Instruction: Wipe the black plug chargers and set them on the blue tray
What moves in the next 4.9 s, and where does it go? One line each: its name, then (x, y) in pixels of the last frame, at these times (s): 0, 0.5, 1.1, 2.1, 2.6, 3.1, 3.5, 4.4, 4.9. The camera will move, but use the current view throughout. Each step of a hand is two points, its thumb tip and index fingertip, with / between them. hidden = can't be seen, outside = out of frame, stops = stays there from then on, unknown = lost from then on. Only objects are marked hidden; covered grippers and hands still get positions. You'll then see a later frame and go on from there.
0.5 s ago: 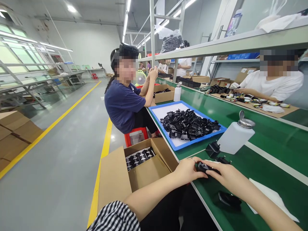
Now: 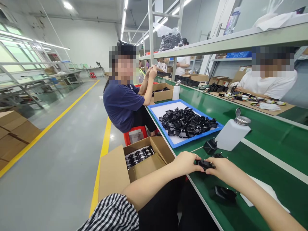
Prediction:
row of black plug chargers: (225, 194) (225, 194) (225, 194) (219, 170) (217, 164) (212, 154) (213, 155) hidden hidden
black charger body with white insides: (222, 116) (222, 116) (222, 116) (281, 154) (257, 164) stops
left hand: (206, 171)/(200, 160) (201, 171)/(198, 162) (199, 167)/(199, 160) (220, 184)/(205, 152) (220, 185)/(204, 146) (213, 176)/(202, 136) (209, 175)/(208, 137) unknown
right hand: (209, 168)/(204, 167) (207, 170)/(206, 165) (209, 169)/(209, 164) (263, 155)/(269, 148) (232, 155)/(224, 149) (220, 138)/(212, 137) (224, 146)/(219, 142) unknown

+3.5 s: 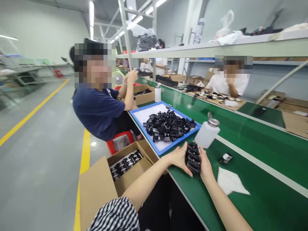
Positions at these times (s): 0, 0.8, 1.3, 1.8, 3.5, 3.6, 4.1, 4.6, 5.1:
white wiping cloth: (231, 182) (231, 182) (231, 182) (231, 182) (231, 182) (231, 182) (238, 179) (214, 116) (212, 119)
row of black plug chargers: (193, 157) hidden hidden hidden outside stops
black charger body with white insides: (226, 158) (226, 158) (226, 158) (226, 158) (213, 163) (204, 169) (202, 175) stops

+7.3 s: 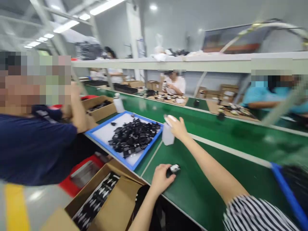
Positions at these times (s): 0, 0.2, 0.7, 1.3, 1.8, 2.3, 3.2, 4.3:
white wiping cloth: (169, 120) (169, 120) (182, 147) (178, 164) (194, 156) stops
black charger body with white insides: (174, 169) (172, 169) (168, 155) (170, 156) (170, 157) (170, 157) (172, 159) (175, 161)
black two-pin plug cap: hidden hidden hidden hidden hidden (146, 155) (177, 153) (175, 158)
left hand: (173, 176)/(172, 167) (174, 175)/(173, 166) (170, 159)/(167, 154) (170, 159)/(169, 155) (132, 155)/(130, 149) (146, 156)/(145, 153) (180, 165)/(171, 153) (176, 165)/(171, 157)
right hand: (173, 127)/(166, 119) (172, 126)/(165, 119) (184, 141)/(179, 140) (180, 159)/(175, 158) (203, 148)/(205, 144) (180, 153)/(176, 146) (174, 153)/(173, 151) (172, 158)/(175, 162)

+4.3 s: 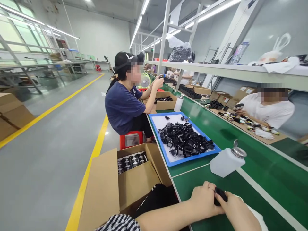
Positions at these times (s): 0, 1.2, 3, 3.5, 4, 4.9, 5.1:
white wiping cloth: (258, 219) (258, 219) (258, 219) (258, 219) (258, 219) (255, 211) (245, 206)
left hand: (221, 203)/(216, 188) (229, 204)/(222, 193) unknown

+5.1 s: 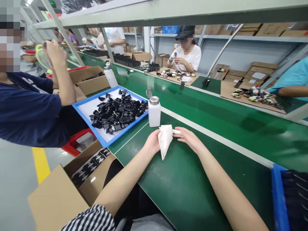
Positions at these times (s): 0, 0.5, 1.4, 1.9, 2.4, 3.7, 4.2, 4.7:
white wiping cloth: (165, 139) (153, 144) (138, 139) (141, 144) (140, 148) (157, 90) (149, 96) (149, 96)
left hand: (163, 129)/(167, 128) (149, 133)/(156, 130) (136, 138)/(141, 132) (136, 130)/(141, 126) (139, 153)/(142, 145) (136, 145)/(138, 145) stops
right hand: (178, 129)/(174, 128) (156, 140)/(154, 136) (146, 145)/(142, 143) (140, 146)/(141, 146) (141, 150)/(142, 149) (160, 92)/(159, 90) (151, 100)/(149, 93) (151, 100)/(149, 93)

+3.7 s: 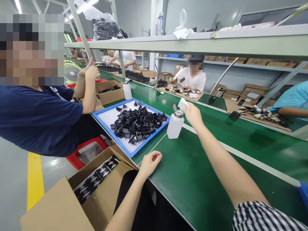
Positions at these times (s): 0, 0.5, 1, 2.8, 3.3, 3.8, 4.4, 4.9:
white wiping cloth: (182, 105) (176, 109) (176, 109) (176, 110) (176, 110) (176, 111) (176, 110) (183, 108)
right hand: (186, 106)/(183, 104) (178, 113)/(175, 107) (178, 112)/(174, 107) (179, 114)/(175, 109) (178, 113)/(174, 109) (179, 113)/(174, 109) (181, 116)/(175, 109) (186, 109)/(182, 104)

